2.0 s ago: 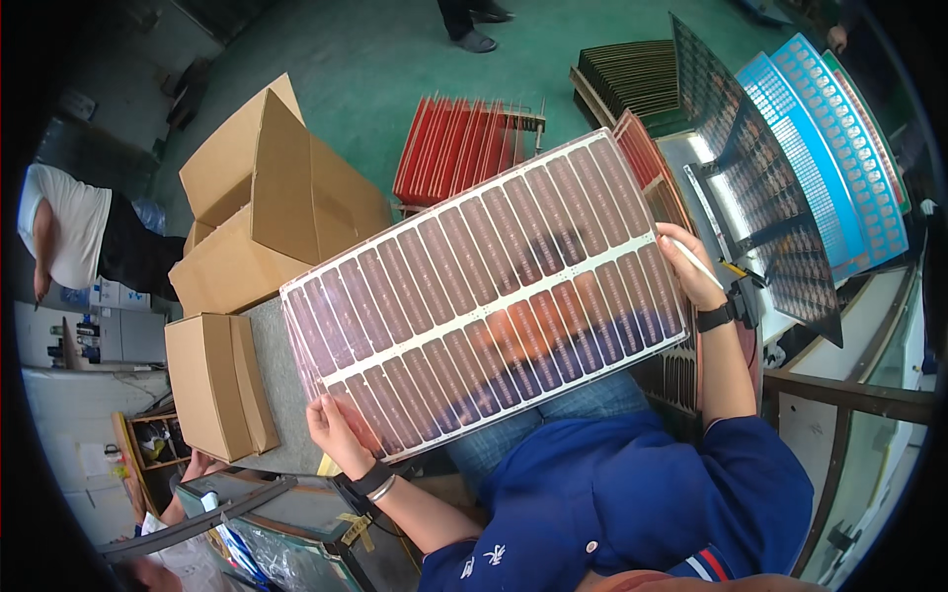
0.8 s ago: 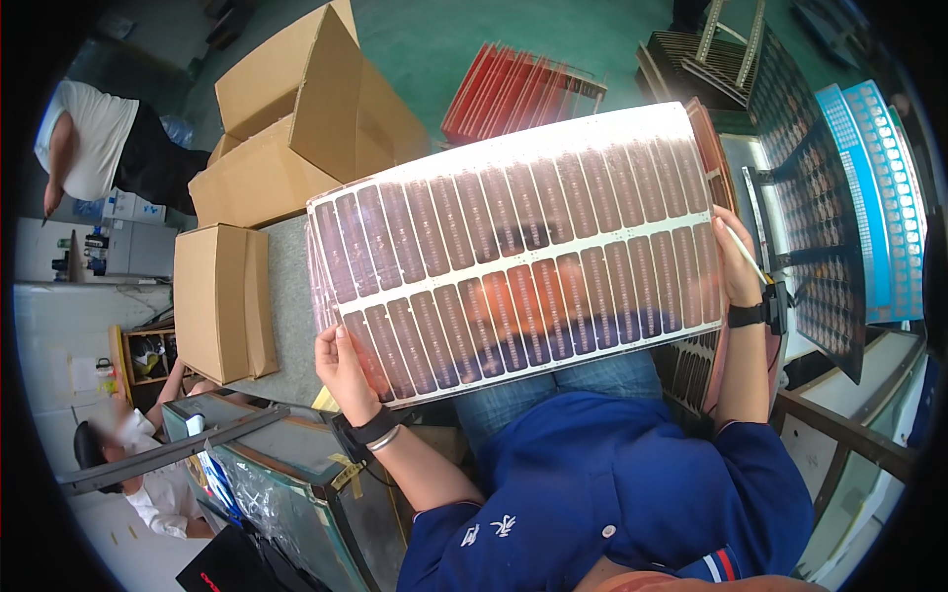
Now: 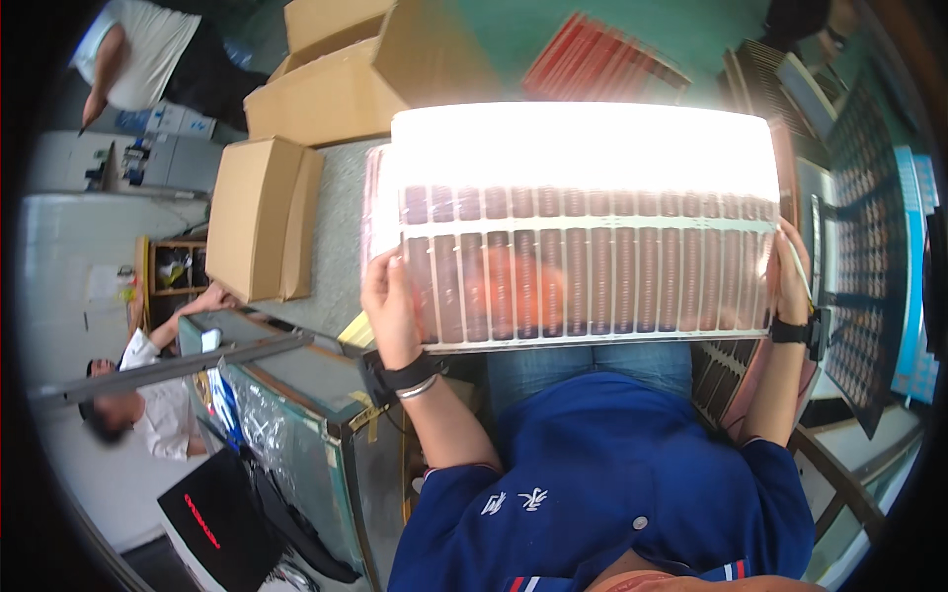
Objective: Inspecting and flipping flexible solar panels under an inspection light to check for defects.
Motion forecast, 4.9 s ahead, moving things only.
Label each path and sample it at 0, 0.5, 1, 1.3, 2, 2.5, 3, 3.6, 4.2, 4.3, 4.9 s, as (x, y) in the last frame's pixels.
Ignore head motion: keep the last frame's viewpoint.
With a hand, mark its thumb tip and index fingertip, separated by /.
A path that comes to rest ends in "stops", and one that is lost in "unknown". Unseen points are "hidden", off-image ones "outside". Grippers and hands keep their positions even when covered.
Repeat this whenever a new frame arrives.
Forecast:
copper flexible panel sheet: (592, 222) (609, 221) (610, 217) (610, 216) (612, 210) (628, 214) (638, 208) (605, 221) (604, 215) (605, 203) (624, 200)
thin white pen: (800, 272) (812, 258) (818, 258) (822, 259) (831, 261) (825, 258) (820, 262) (824, 266) (816, 243) (824, 238) hidden
left hand: (400, 262)/(405, 252) (425, 262)/(432, 242) (421, 252)/(434, 233) (420, 251)/(433, 234) (416, 260)/(413, 242) (397, 260)/(396, 244) (387, 260)/(387, 247) (389, 264)/(397, 272) (399, 255)/(407, 243) (394, 256)/(400, 243) (421, 263)/(416, 237)
right hand: (782, 233)/(772, 220) (799, 232)/(790, 220) (806, 232)/(798, 217) (810, 230)/(801, 216) (812, 221)/(798, 201) (802, 218)/(788, 201) (801, 222)/(789, 205) (807, 232)/(798, 213) (806, 219)/(799, 204) (814, 213)/(807, 196) (805, 187)/(820, 157)

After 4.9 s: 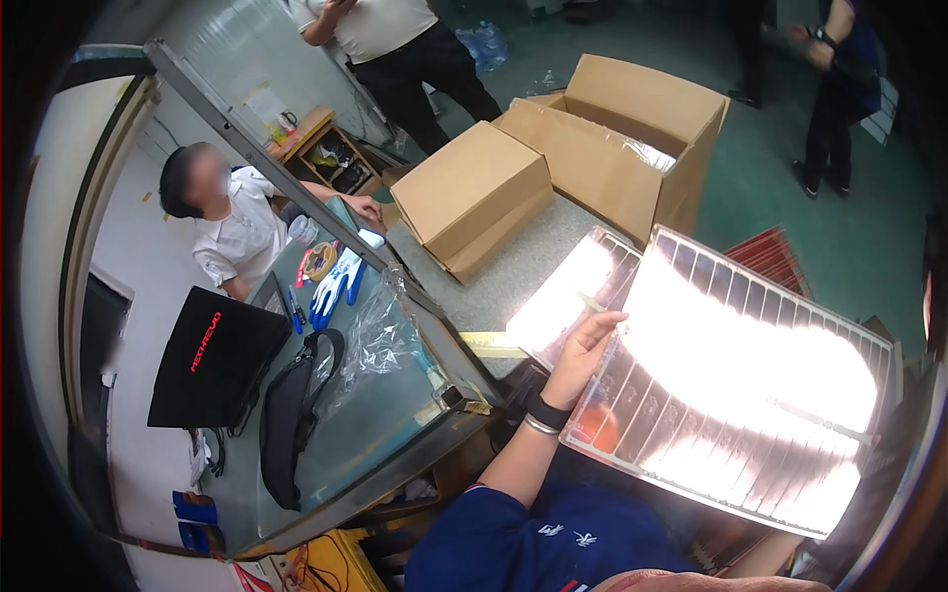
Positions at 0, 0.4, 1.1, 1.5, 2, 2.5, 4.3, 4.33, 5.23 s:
copper flexible panel sheet: (748, 385) (745, 397) (715, 386) (713, 387) (713, 385) (722, 384) (717, 388) (718, 388) (724, 404)
left hand: (614, 335)/(623, 315) (625, 360)/(628, 337) (594, 349)/(600, 333) (595, 343)/(602, 331) (591, 343)/(600, 331) (584, 342)/(589, 327) (601, 349)/(606, 325) (603, 349)/(609, 325) (600, 349)/(601, 334)
right hand: (849, 443)/(870, 425) (848, 447)/(868, 426) (859, 452)/(859, 424) (859, 453)/(855, 426) (856, 452)/(855, 429) (853, 451)/(854, 428) (829, 465)/(831, 447) (829, 465)/(830, 447) (863, 447)/(861, 435)

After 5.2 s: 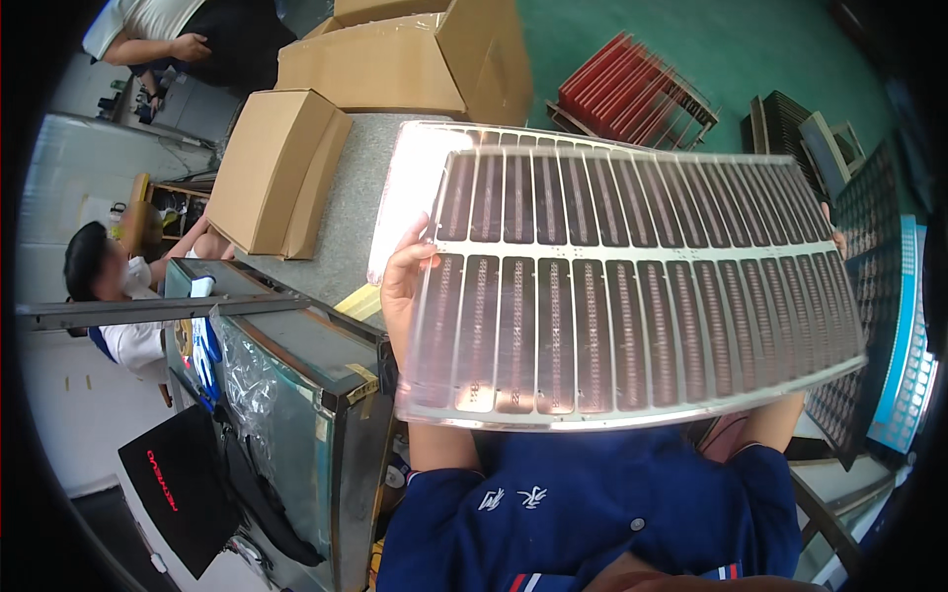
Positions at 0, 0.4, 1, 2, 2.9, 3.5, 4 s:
copper flexible panel sheet: (637, 255) (634, 245) (621, 152) (695, 222) (647, 147) (634, 232) (663, 259)
thin white pen: hidden hidden hidden (813, 275) (761, 271) (834, 312) (861, 259)
left hand: (445, 265)/(435, 249) (437, 258)/(434, 240) (416, 242)/(447, 201) (563, 211)/(576, 188) (499, 264)/(506, 240) (425, 250)/(426, 235) (420, 252)/(407, 239)
right hand: (836, 242)/(829, 230) (826, 263)/(817, 252) (814, 258)/(796, 239) (798, 236)/(785, 208) (737, 241)/(729, 211) (819, 269)/(805, 254) (842, 248)/(845, 228)

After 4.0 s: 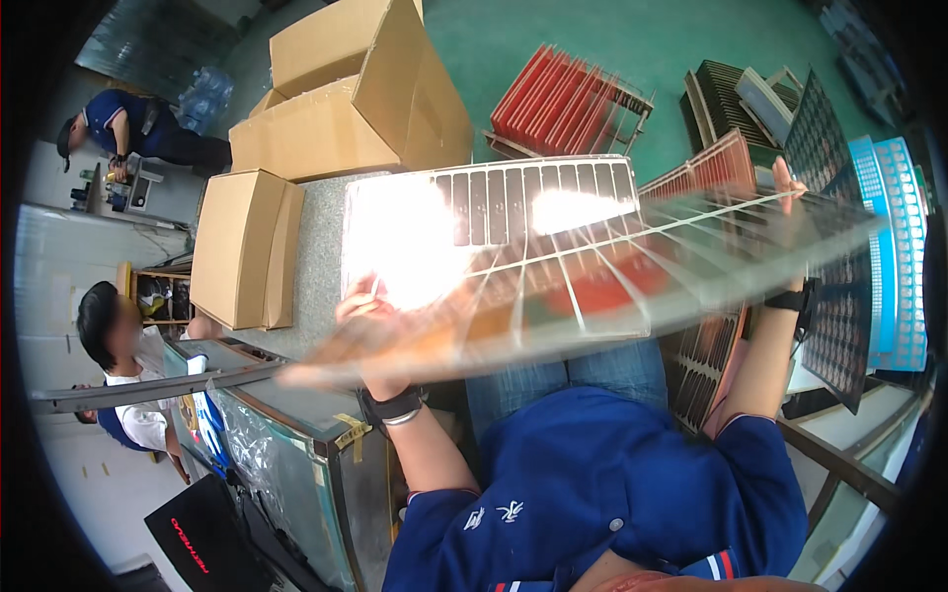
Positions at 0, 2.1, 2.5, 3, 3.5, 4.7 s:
copper flexible panel sheet: (592, 259) (592, 198) (791, 125) (707, 197) (700, 209) (726, 202)
copper flexible panel sheet: (489, 229) (489, 229) (489, 229) (489, 229) (513, 246) (520, 224)
thin white pen: (815, 197) (807, 279) (862, 326) (753, 263) (738, 253) (720, 270)
left hand: (373, 302)/(359, 293) (384, 273)/(372, 250) (391, 276)/(382, 252) (393, 291)/(388, 272) (392, 296)/(377, 281) (391, 291)/(375, 284)
right hand: (792, 193)/(790, 172) (781, 248)/(779, 223) (866, 272)/(873, 251) (753, 236)/(759, 220) (749, 235)/(756, 219) (697, 246)/(691, 224)

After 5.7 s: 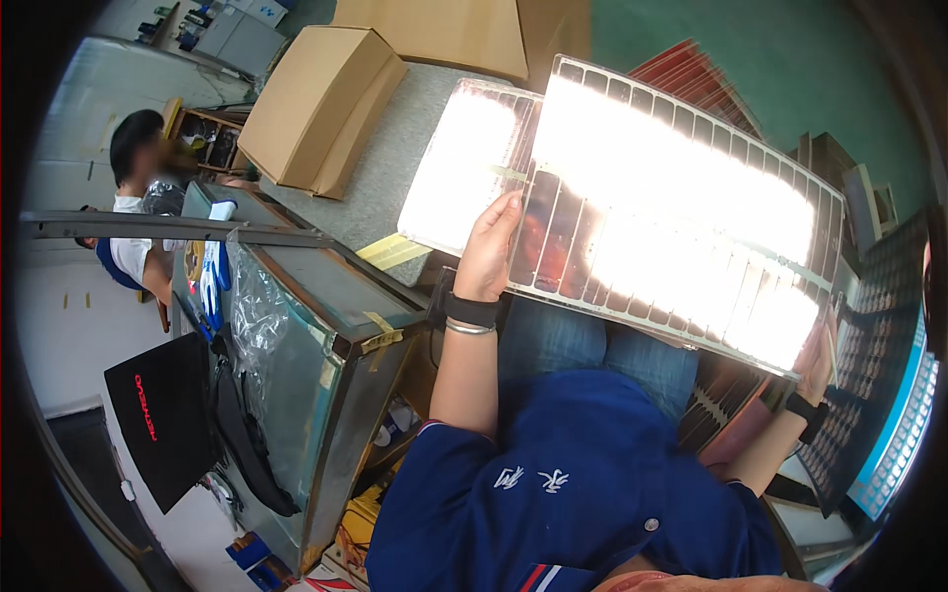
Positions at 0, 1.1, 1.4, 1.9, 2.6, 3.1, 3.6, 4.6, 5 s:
copper flexible panel sheet: (684, 222) (677, 222) (676, 221) (663, 229) (666, 230) (656, 243) (653, 245) (668, 257) (677, 258)
left hand: (516, 201)/(531, 195) (513, 208)/(525, 198) (511, 211)/(522, 198) (482, 207)/(491, 202) (484, 204)/(496, 204) (472, 198)/(483, 223) (459, 197)/(468, 227) (516, 221)/(523, 228) (531, 229)/(530, 248)
right hand: (827, 326)/(827, 306) (813, 324)/(815, 303) (808, 331)/(812, 311) (816, 322)/(815, 305) stops

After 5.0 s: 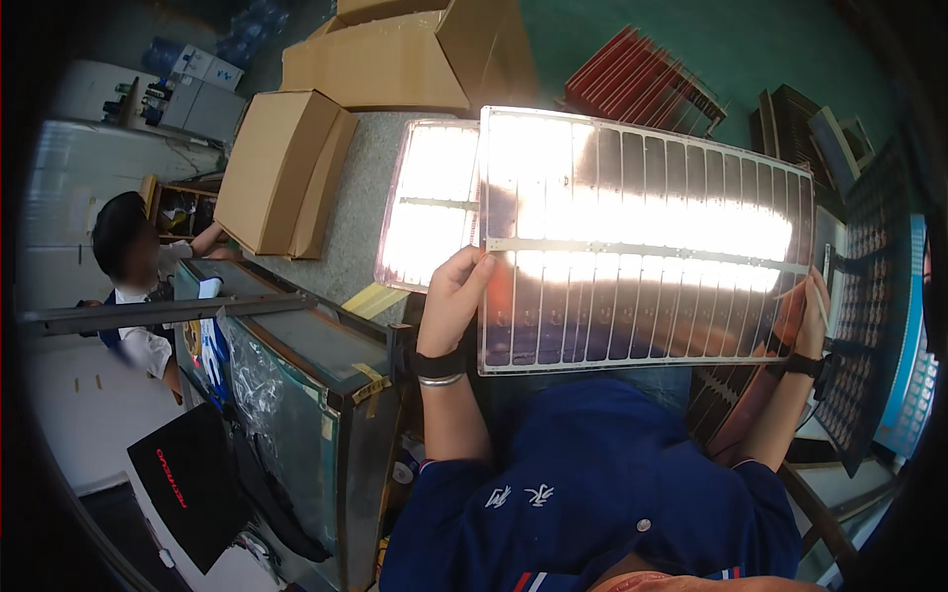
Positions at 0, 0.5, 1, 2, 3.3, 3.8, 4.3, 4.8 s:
copper flexible panel sheet: (652, 250) (649, 246) (639, 244) (647, 232) (671, 230) (655, 226) (653, 241) (646, 247)
thin white pen: (822, 300) (821, 303) (822, 296) (824, 289) (830, 309) (847, 311) hidden hidden
left hand: (490, 258)/(493, 277) (476, 239)/(486, 262) (468, 233)/(483, 250) (467, 258)/(474, 244) (445, 254)/(445, 236) (440, 242)/(441, 230) (468, 249)/(466, 228) (490, 249)/(487, 222)
right hand: (808, 278)/(804, 264) (809, 276)/(807, 264) (812, 271)/(808, 260) (810, 267)/(803, 251) (821, 282)/(815, 256) (842, 282)/(840, 263) unknown

